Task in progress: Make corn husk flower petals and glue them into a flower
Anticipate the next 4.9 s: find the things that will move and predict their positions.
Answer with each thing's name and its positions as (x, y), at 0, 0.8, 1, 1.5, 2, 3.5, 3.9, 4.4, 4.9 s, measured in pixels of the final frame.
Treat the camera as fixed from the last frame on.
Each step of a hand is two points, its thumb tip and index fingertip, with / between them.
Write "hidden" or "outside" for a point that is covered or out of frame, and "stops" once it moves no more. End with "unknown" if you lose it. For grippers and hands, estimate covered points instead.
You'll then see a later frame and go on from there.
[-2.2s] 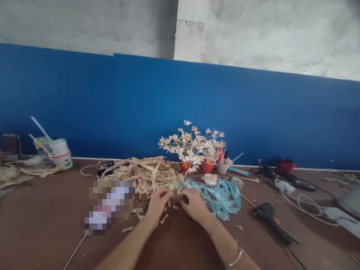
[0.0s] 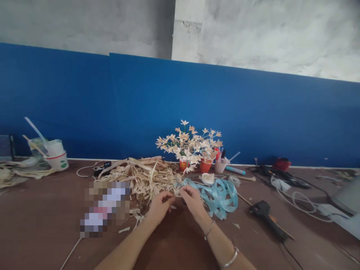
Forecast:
black hot glue gun: (264, 214) (264, 214) (264, 214) (264, 214) (264, 214) (264, 214) (264, 214) (262, 212) (266, 200)
right hand: (180, 191)/(182, 197) (177, 192)/(178, 198) (177, 192)/(178, 198) (177, 191)/(178, 197) (178, 196)/(176, 196) (180, 191)/(178, 193) (196, 181)/(195, 178) (267, 221)/(268, 215) (258, 201)/(263, 200)

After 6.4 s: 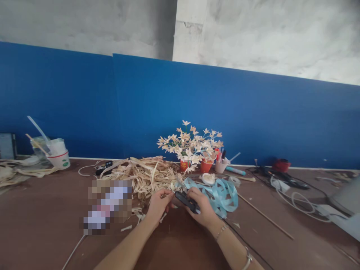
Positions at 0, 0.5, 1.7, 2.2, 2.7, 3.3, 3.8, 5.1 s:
black hot glue gun: (187, 201) (187, 201) hidden (261, 215) stops
left hand: (174, 193)/(173, 197) (174, 193)/(174, 197) (173, 191)/(173, 193) (172, 190)/(170, 192) (171, 192)/(171, 195) (171, 200)/(172, 204) (173, 199)/(172, 205) (173, 198)/(175, 201)

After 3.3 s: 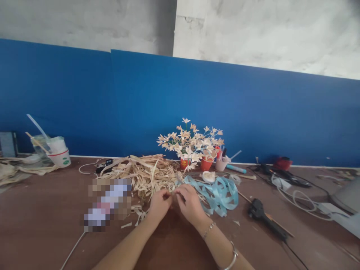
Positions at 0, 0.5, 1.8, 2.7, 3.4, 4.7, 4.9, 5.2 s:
left hand: (172, 197)/(172, 201) (173, 197)/(172, 202) (173, 196)/(175, 199) (177, 198)/(176, 195) (175, 199)/(175, 197) (174, 195)/(173, 197) stops
right hand: (180, 194)/(174, 194) (179, 194)/(175, 193) (183, 190)/(180, 190) (184, 189)/(181, 190) (181, 191)/(178, 192) (178, 196)/(176, 197) (178, 196)/(176, 198) (188, 189)/(185, 188)

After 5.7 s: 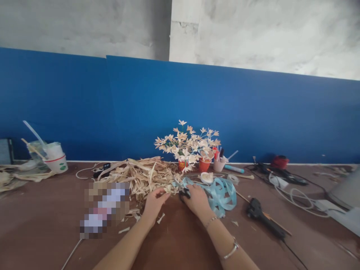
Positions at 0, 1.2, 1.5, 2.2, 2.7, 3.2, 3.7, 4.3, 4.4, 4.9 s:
small corn husk flower: (169, 190) (160, 185) (163, 187) (166, 189) (170, 191) stops
black-handled scissors: (184, 192) (180, 197) (179, 198) (184, 199) (179, 200) (180, 202) (181, 200) (181, 202) (181, 202) hidden
left hand: (170, 193)/(168, 194) (163, 187)/(160, 190) (165, 190)/(162, 195) (165, 193)/(164, 195) (166, 195)/(168, 195) (171, 197)/(171, 200) (174, 197)/(171, 202) (170, 197)/(170, 203) (170, 197)/(170, 202) (170, 197)/(171, 199)
right hand: (186, 196)/(185, 190) (187, 202)/(179, 197) (184, 203)/(177, 200) (189, 207)/(187, 201) (178, 199)/(174, 195) (175, 197)/(172, 200) (176, 196)/(172, 198) (175, 198)/(171, 200) (175, 198)/(171, 199) (177, 193)/(177, 198)

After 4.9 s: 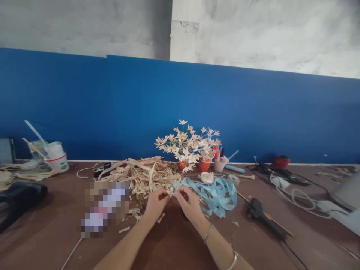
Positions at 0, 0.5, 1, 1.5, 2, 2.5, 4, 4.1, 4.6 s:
small corn husk flower: (172, 193) (172, 194) (172, 193) (186, 183) (215, 181) (217, 182) hidden hidden hidden
left hand: (171, 196)/(171, 199) (171, 198)/(172, 201) (171, 198)/(172, 192) (168, 193)/(169, 193) (167, 189)/(169, 191) (168, 190)/(170, 193) (168, 190)/(167, 202) (168, 190)/(166, 205) (169, 191)/(167, 197)
right hand: (177, 193)/(177, 198) (177, 194)/(178, 201) (177, 193)/(179, 200) (190, 184)/(190, 190) (215, 182)/(213, 185) (213, 181)/(212, 185) (200, 191)/(197, 193) stops

